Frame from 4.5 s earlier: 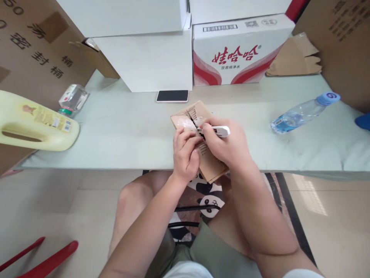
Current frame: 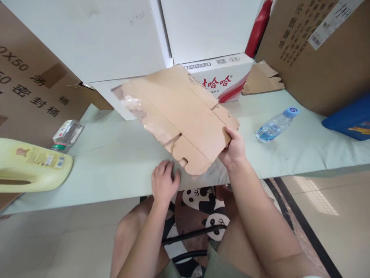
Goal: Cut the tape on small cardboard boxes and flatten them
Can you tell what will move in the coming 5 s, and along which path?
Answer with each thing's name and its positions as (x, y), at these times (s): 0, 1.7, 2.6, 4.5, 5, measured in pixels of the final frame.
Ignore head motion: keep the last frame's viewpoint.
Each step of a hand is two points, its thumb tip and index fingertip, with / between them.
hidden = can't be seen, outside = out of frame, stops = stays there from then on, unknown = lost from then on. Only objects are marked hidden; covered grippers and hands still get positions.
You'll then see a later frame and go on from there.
small brown cardboard box: (180, 117) (257, 82) stops
small brown cardboard box: (97, 97) (97, 97) (97, 97) (158, 158) (165, 153)
left hand: (174, 170)/(173, 164) (175, 174)/(176, 166) (126, 161)/(120, 168) unknown

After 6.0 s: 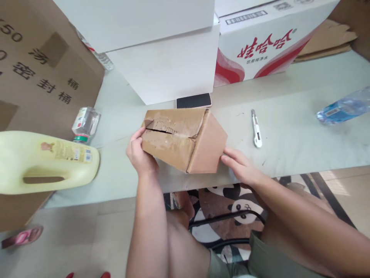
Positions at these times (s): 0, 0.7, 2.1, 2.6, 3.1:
white utility knife: (256, 129) (256, 129) (229, 137) (241, 132) (237, 172)
small brown cardboard box: (184, 141) (209, 135) (198, 159) stops
left hand: (140, 138)/(144, 129) (199, 158)/(194, 165) (160, 135)/(158, 133) (162, 137)/(161, 134) (162, 138)/(161, 135)
right hand: (222, 154)/(207, 148) (244, 147)/(234, 131) (234, 144)/(229, 133) (244, 145)/(237, 138) (219, 168)/(211, 163)

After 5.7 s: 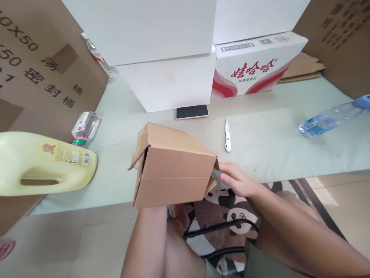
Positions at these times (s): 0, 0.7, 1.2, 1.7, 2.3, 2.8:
small brown cardboard box: (175, 166) (196, 143) (194, 140) (194, 138) (199, 143) (194, 149)
right hand: (219, 174)/(203, 169) (217, 164)/(219, 142) (218, 158)/(215, 140) (218, 160)/(215, 140) (237, 141)/(231, 140) (240, 140)/(235, 142)

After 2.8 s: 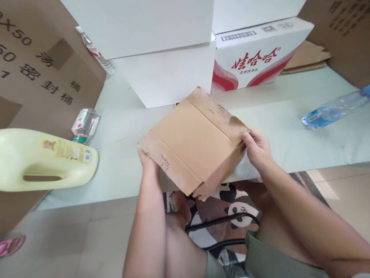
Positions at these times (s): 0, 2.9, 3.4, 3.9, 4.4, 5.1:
small brown cardboard box: (194, 144) (303, 60) stops
small brown cardboard box: hidden (98, 88) (98, 88) (105, 88) (130, 147) (205, 146)
left hand: (148, 133)/(154, 138) (126, 149)/(133, 150) (113, 157)/(114, 157) (111, 154)/(112, 154) (87, 170)/(94, 163) (166, 140)/(166, 130)

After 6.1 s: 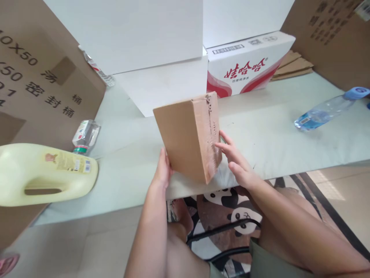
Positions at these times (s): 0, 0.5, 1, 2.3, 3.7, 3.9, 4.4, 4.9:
white utility knife: (221, 134) (221, 134) (222, 135) (248, 165) (256, 165) stops
small brown cardboard box: (190, 139) (202, 155) (201, 159) stops
left hand: (165, 145)/(181, 152) (168, 144)/(167, 141) (164, 146)/(169, 140) stops
right hand: (227, 164)/(212, 146) (228, 156)/(219, 155) (224, 150)/(225, 148) (231, 164)/(233, 168) (239, 164)/(242, 168) (239, 163)/(242, 167) (238, 164)/(238, 167) (239, 164)/(240, 168)

